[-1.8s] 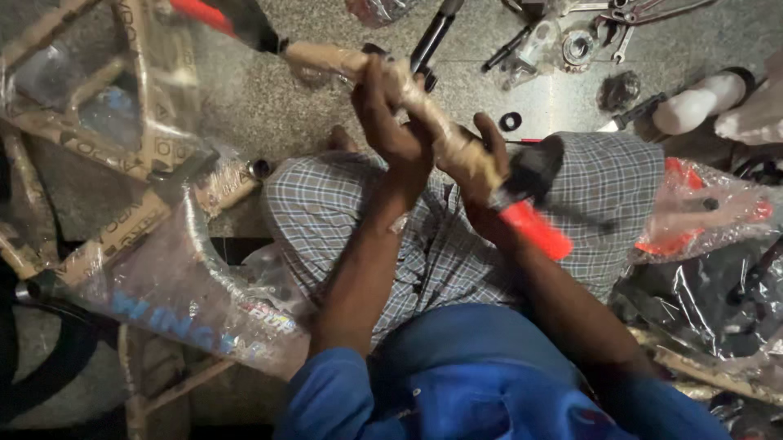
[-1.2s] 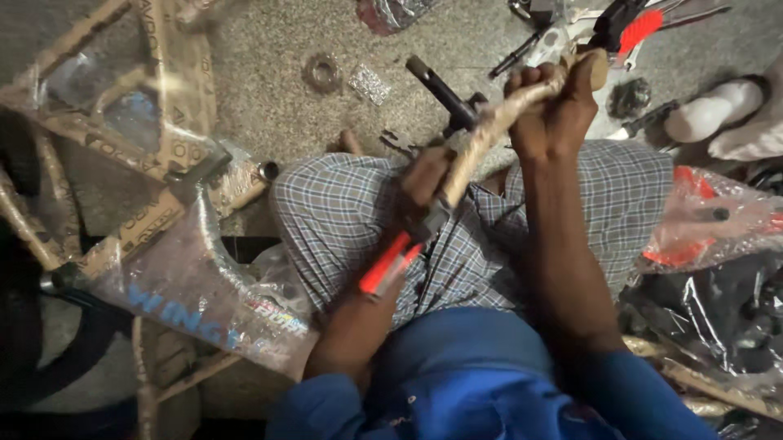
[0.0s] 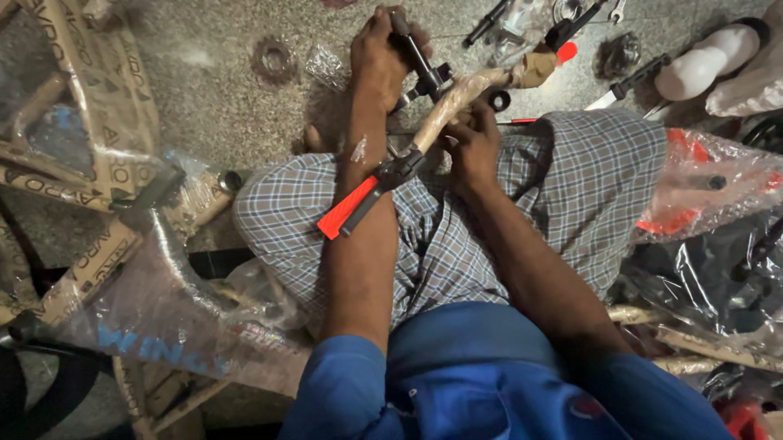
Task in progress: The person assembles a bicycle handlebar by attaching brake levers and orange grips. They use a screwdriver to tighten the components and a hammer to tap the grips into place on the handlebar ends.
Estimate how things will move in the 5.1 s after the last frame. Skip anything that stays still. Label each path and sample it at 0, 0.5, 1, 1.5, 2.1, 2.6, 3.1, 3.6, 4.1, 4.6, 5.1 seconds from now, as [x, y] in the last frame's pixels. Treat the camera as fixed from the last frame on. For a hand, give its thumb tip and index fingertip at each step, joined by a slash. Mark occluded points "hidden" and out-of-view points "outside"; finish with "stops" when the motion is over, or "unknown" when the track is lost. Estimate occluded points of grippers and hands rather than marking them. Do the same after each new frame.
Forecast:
handlebar with orange grips and brake levers: [459, 93] [457, 94] [458, 96] [459, 94] [464, 100] [466, 101] [464, 106] [464, 104] [467, 103] [463, 104] [470, 105]
left hand: [383, 10]/[400, 20] [379, 16]/[395, 25] [373, 27]/[397, 32] [370, 23]/[397, 30] [379, 24]/[399, 30] [384, 21]/[405, 19] [398, 33]/[402, 18] [399, 38]/[399, 23] [406, 41]/[409, 22] [406, 41]/[406, 21] [405, 27]/[408, 31]
right hand: [450, 128]/[459, 101] [446, 139]/[457, 92] [446, 138]/[456, 95] [443, 138]/[451, 99] [452, 130]/[455, 107] [453, 126]/[450, 123] [455, 121]/[452, 113] [459, 124]/[454, 113] [458, 124]/[456, 111] [458, 118]/[451, 113] [435, 164]/[412, 164]

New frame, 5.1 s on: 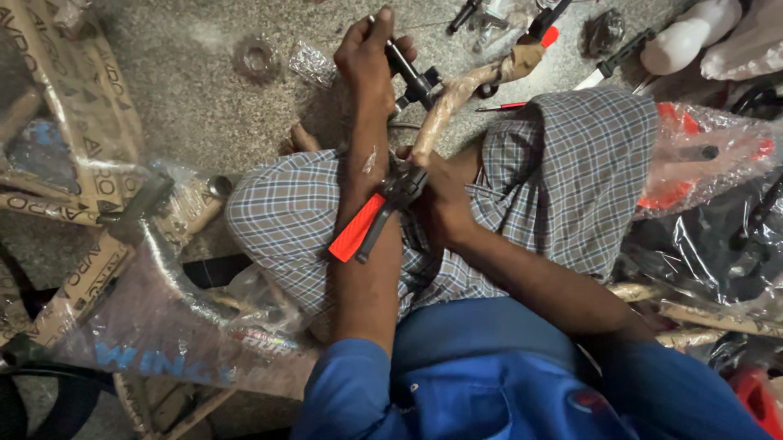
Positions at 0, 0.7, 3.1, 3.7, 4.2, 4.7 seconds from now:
left hand: [383, 16]/[387, 21] [383, 15]/outside [419, 51]/[406, 38] unknown
right hand: [424, 157]/[401, 158] [415, 181]/[407, 175] unknown

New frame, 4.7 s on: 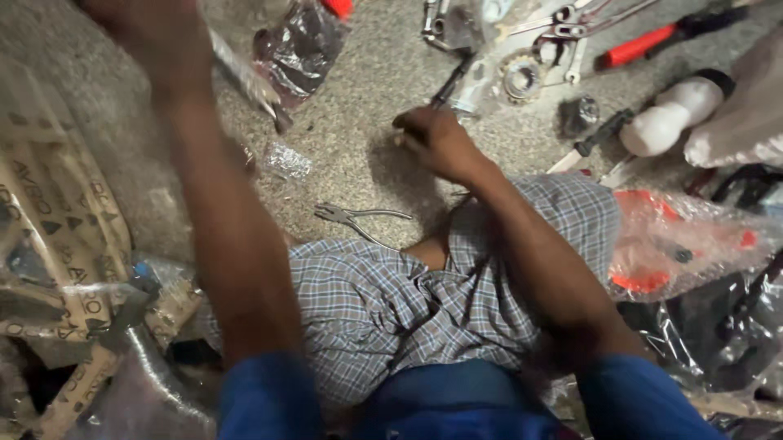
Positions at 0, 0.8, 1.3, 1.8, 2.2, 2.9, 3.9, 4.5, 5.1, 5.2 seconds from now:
paper-wrapped handlebar without grips: [239, 67] [313, 133] [374, 123] [375, 128] [379, 130] [374, 136] [373, 133] [338, 129] [326, 146] [321, 156]
long silver wrench: hidden hidden hidden hidden [459, 87] [353, 215] [395, 284] stops
left hand: outside [300, 121]/[308, 107] [370, 113]/[368, 110] [388, 130]/[385, 114] [379, 111]/[377, 128] [377, 112]/[372, 127] [369, 116]/[364, 124] [382, 143]/[371, 122] [362, 135]/[350, 133] [376, 143]/[360, 140]
right hand: [404, 139]/[399, 126] [437, 128]/[433, 120] unknown

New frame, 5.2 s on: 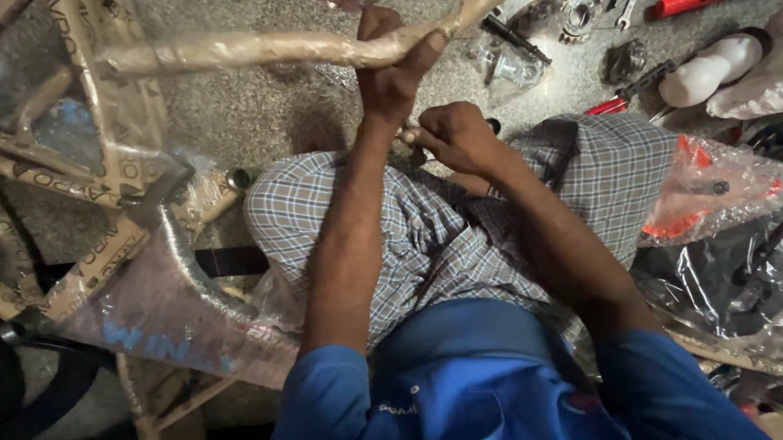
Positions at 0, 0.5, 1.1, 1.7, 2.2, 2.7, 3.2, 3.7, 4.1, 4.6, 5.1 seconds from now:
paper-wrapped handlebar without grips: [382, 51] [380, 71] [361, 53] [412, 65] [445, 84] [450, 92] [389, 56] [397, 63] [390, 62] [364, 69] [291, 52]
clear plastic wrap scrap: hidden hidden [457, 77] [469, 90] [475, 92] [470, 96] [465, 100] [460, 105] [432, 99] [412, 136] [405, 198]
left hand: [442, 41]/[422, 42] [425, 49]/[418, 40] [393, 22]/[374, 2] [455, 44]/[430, 10] [474, 68]/[456, 45] [461, 72]/[453, 50] [396, 20]/[382, 6] [426, 30]/[399, 11] [417, 29]/[390, 14] [397, 40]/[374, 29] [321, 13]/[300, 4]
right hand: [410, 139]/[436, 139] [411, 148]/[431, 155] [461, 97]/[477, 114] [509, 62]/[476, 96] [499, 73]/[478, 108] [461, 98]/[467, 116] [408, 184]/[414, 168] [455, 101]/[471, 68] [442, 107]/[436, 81] [419, 143]/[420, 113] [401, 206]/[392, 193]

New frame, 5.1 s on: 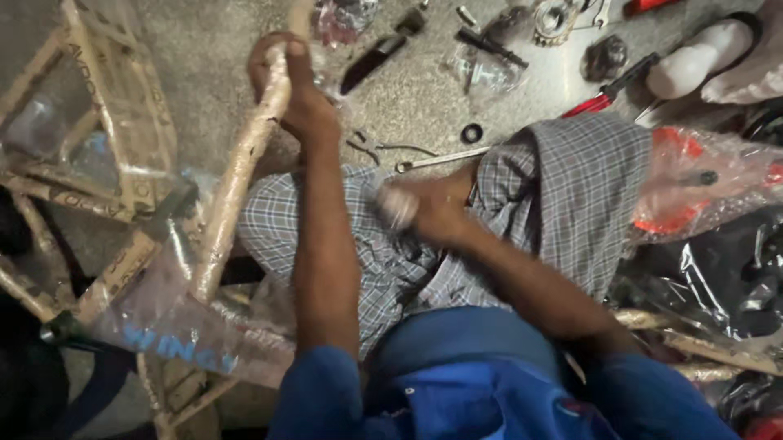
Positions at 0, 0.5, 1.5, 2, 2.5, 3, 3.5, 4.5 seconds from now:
paper-wrapped handlebar without grips: [278, 79] [352, 89] [360, 79] [362, 95] [319, 62] [324, 59] [310, 65] [320, 57]
clear plastic wrap scrap: [395, 205] [434, 124] hidden hidden hidden hidden hidden hidden
left hand: [300, 44]/[284, 38] [385, 71]/[387, 56] [372, 56]/[400, 44] [321, 77]/[372, 66] [341, 45]/[353, 35] [334, 34]/[343, 56] [323, 46]/[329, 65] [331, 39]/[349, 48]
right hand: [392, 213]/[383, 201] [430, 151]/[417, 124] [638, 182]/[641, 155] [498, 141]/[501, 107] [388, 141]/[404, 124] [376, 149]/[380, 139] [368, 171]/[377, 166] [379, 162]/[387, 157]

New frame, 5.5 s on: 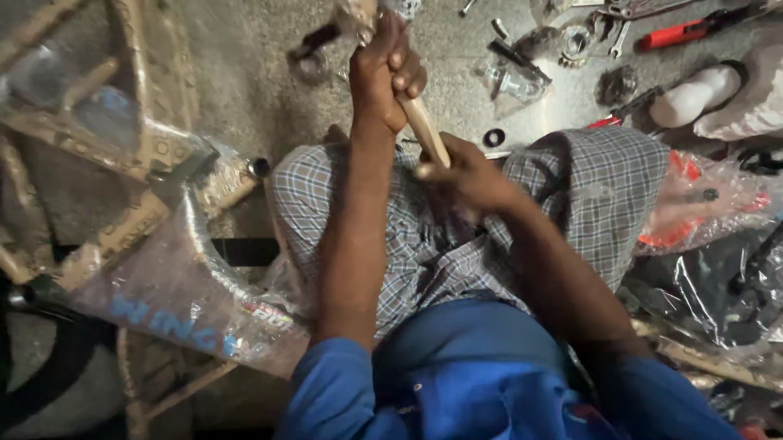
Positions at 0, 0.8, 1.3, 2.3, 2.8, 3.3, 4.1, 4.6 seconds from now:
paper-wrapped handlebar without grips: [373, 37] [389, 37] [329, 13] [421, 13] [379, 22] [371, 30] [408, 8] [348, 17]
brown paper wrapping piece: hidden [456, 215] [524, 263] hidden hidden hidden hidden hidden
left hand: [382, 16]/[395, 32] [388, 19]/[398, 36] outside [371, 5]/outside [402, 21]/[406, 33] [405, 26]/[403, 42] outside/[427, 8] outside/[377, 10]
right hand: [421, 163]/[425, 160] [429, 163]/[431, 154] [535, 292]/[532, 282] [474, 107]/[490, 100] [417, 122]/[429, 122] [406, 131]/[408, 129] [443, 108]/[409, 116] [394, 105]/[401, 97]

